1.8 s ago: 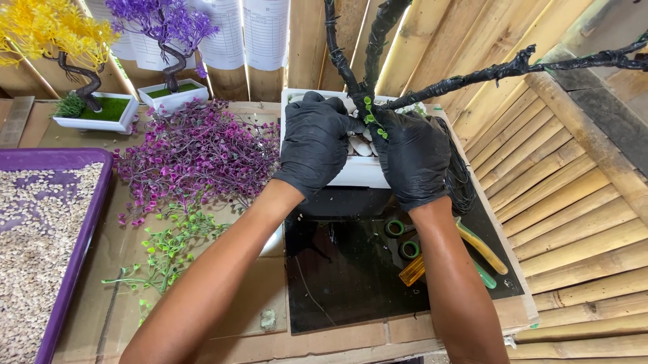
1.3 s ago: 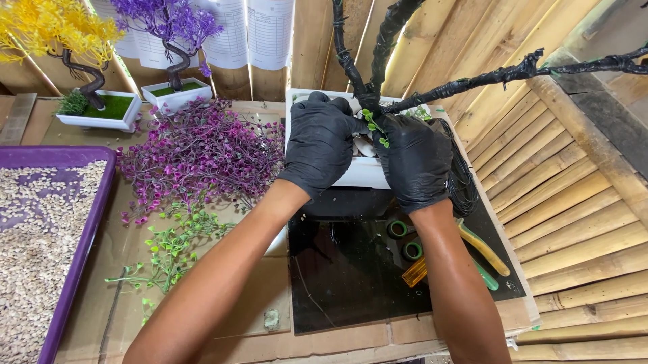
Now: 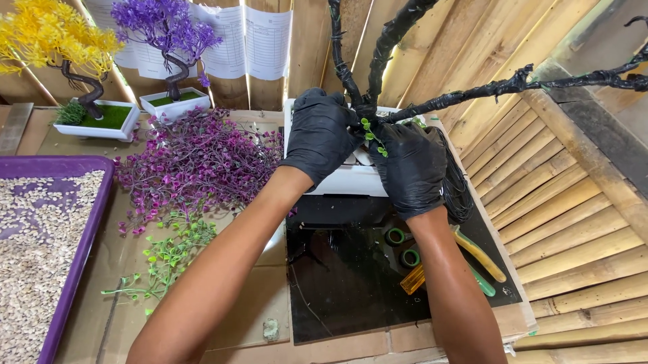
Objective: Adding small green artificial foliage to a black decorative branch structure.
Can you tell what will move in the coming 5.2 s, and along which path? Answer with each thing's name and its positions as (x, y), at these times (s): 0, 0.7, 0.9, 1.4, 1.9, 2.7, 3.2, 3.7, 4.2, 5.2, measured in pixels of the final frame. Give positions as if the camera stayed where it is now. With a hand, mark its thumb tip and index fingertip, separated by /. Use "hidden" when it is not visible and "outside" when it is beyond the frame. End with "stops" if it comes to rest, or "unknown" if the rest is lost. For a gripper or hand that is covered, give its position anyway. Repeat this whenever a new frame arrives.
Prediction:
green artificial leaf sprig: (373, 136) (381, 138) (382, 138) (384, 137) (379, 139) (383, 126) (371, 148) (394, 134) stops
left hand: (363, 133)/(358, 125) (360, 130)/(354, 120) (358, 131)/(352, 120) (360, 134)/(351, 121) (359, 133)/(350, 122) (357, 131)/(350, 116) (351, 128)/(345, 116) (338, 111)/(344, 105) (351, 151)/(354, 148) (167, 322)/(167, 296)
right hand: (348, 144)/(385, 120) (367, 146)/(377, 130) (368, 142)/(379, 126) (367, 143)/(377, 130) (370, 145)/(374, 126) (385, 156)/(392, 136) (370, 150)/(368, 141) (385, 165)/(397, 130) (413, 172)/(419, 158) (241, 278)/(231, 261)

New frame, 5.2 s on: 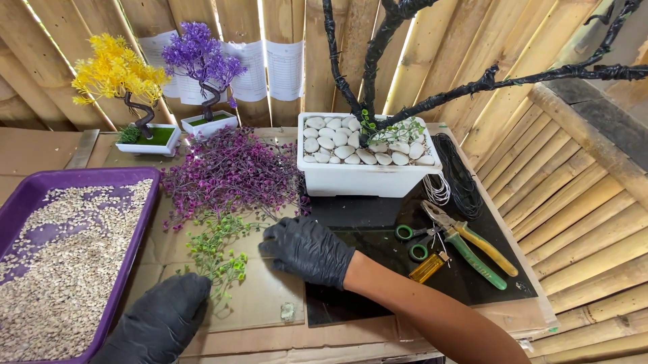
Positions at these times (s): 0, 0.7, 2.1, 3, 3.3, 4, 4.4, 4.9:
green artificial leaf sprig: hidden hidden (309, 217) (307, 222) (251, 251) (248, 317) stops
green artificial leaf sprig: (218, 268) (249, 243) (278, 282) (293, 284) (295, 277) (297, 291) (295, 280) (295, 267)
left hand: (203, 305)/(204, 283) (222, 254)/(221, 236) (244, 256)/(251, 251) (261, 260)/(265, 258) (262, 255)/(267, 248) (268, 256)/(274, 252) (273, 244)/(274, 241) (265, 235)/(270, 231)
right hand: (265, 263)/(257, 249) (281, 238)/(285, 234) (311, 204)/(303, 199) (305, 212)/(298, 205) (302, 218)/(297, 215) (305, 220)/(292, 200) (289, 242)/(283, 224) (301, 223)/(295, 220)

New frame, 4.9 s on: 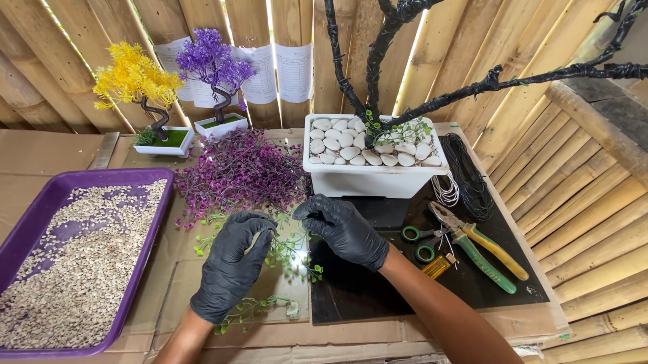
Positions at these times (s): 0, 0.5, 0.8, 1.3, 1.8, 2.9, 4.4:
green artificial leaf sprig: hidden hidden hidden (247, 250) (239, 256) (268, 233) (252, 226)
green artificial leaf sprig: (283, 243) (282, 242) (287, 248) (295, 207) (304, 214) (291, 202) (327, 230)
green artificial leaf sprig: (292, 263) (288, 264) (279, 257) hidden hidden hidden (264, 257)
left hand: (267, 233)/(272, 228) (260, 227)/(264, 221) (257, 220)/(265, 218) (224, 224)/(225, 219) (206, 222)/(213, 224) (268, 234)/(268, 237) (226, 206)/(238, 200)
right hand: (302, 222)/(297, 218) (305, 222)/(296, 222) (301, 238)/(286, 236) (334, 184)/(327, 180) (330, 185)/(326, 181) (349, 172)/(344, 171) (275, 310)/(292, 296)

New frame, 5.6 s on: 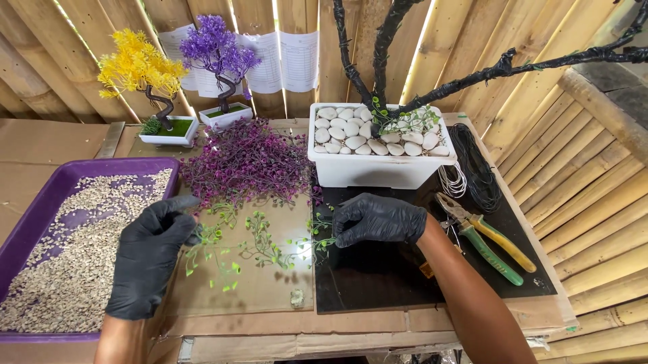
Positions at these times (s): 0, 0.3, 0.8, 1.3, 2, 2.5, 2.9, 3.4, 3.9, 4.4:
green artificial leaf sprig: (211, 253) (223, 276) (229, 276) (221, 246) (325, 199) (337, 189) (298, 101) (323, 75) (326, 81) (324, 82)
green artificial leaf sprig: (312, 244) (318, 241) (319, 238) (331, 238) stops
left hand: (192, 217)/(192, 198) (205, 237)/(209, 227) (214, 234)/(218, 230) (198, 217)/(198, 206) (295, 213)/(292, 206) (316, 201)/(313, 202) (337, 125)/(334, 124) (357, 99)/(344, 89) (356, 98)/(337, 76) (356, 98)/(337, 78)
right hand: (336, 245)/(339, 243) (341, 242)/(347, 240) (353, 241)/(366, 239) (330, 224)/(341, 220) (326, 193)/(331, 185) (330, 195)/(336, 185) (334, 175)/(335, 161) (327, 183)/(327, 176) (329, 186)/(328, 183) (334, 181)/(333, 180)

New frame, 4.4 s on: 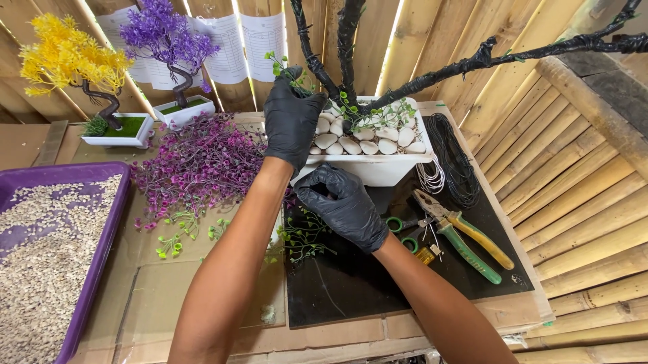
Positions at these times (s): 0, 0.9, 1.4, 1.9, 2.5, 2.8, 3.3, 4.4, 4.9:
green artificial leaf sprig: (288, 75) (297, 71) (304, 76) stops
left hand: (324, 93)/(302, 69) (340, 104)/(321, 88) (334, 105)/(319, 92) (330, 103)/(320, 92) (332, 103)/(326, 84) (332, 102)/(326, 82) (339, 103)/(327, 90) (345, 103)/(331, 88) (342, 110)/(329, 93)
right hand: (301, 189)/(299, 187) (316, 174)/(317, 172) (371, 114)/(382, 106) (358, 113)/(368, 99) (357, 111)/(367, 98) (355, 113)/(365, 104) (360, 113)/(372, 106) (361, 116)/(372, 106) (346, 107)/(361, 97)

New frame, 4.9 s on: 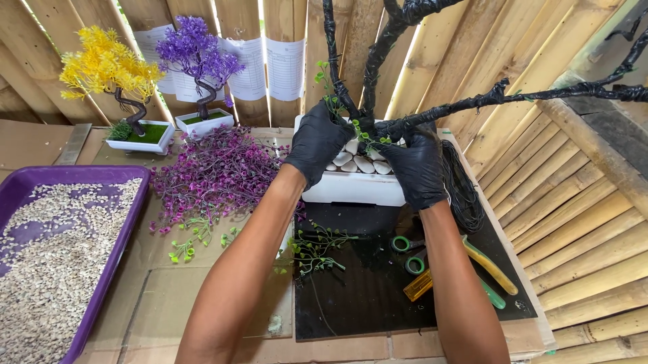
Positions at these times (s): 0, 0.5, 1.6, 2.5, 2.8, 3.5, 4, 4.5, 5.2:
green artificial leaf sprig: (331, 96) (331, 98) (323, 124) stops
green artificial leaf sprig: (312, 262) (312, 262) (312, 262) (298, 256) (294, 249) (300, 250) (305, 225) (315, 240) (312, 240)
left hand: (358, 130)/(347, 115) (357, 129)/(347, 114) (282, 95)/(276, 99) (288, 276)/(281, 264) (268, 255)/(271, 259) (357, 181)/(352, 127) (307, 166)/(317, 156) (303, 235)/(300, 216) (280, 234)/(272, 214)
right hand: (365, 129)/(379, 120) (369, 135)/(385, 130) (413, 140)/(418, 108) (309, 257)/(290, 237) (305, 247)/(289, 235) (301, 246)/(308, 235) (316, 228)/(321, 218) (315, 227)/(316, 217) (317, 221)/(317, 216)

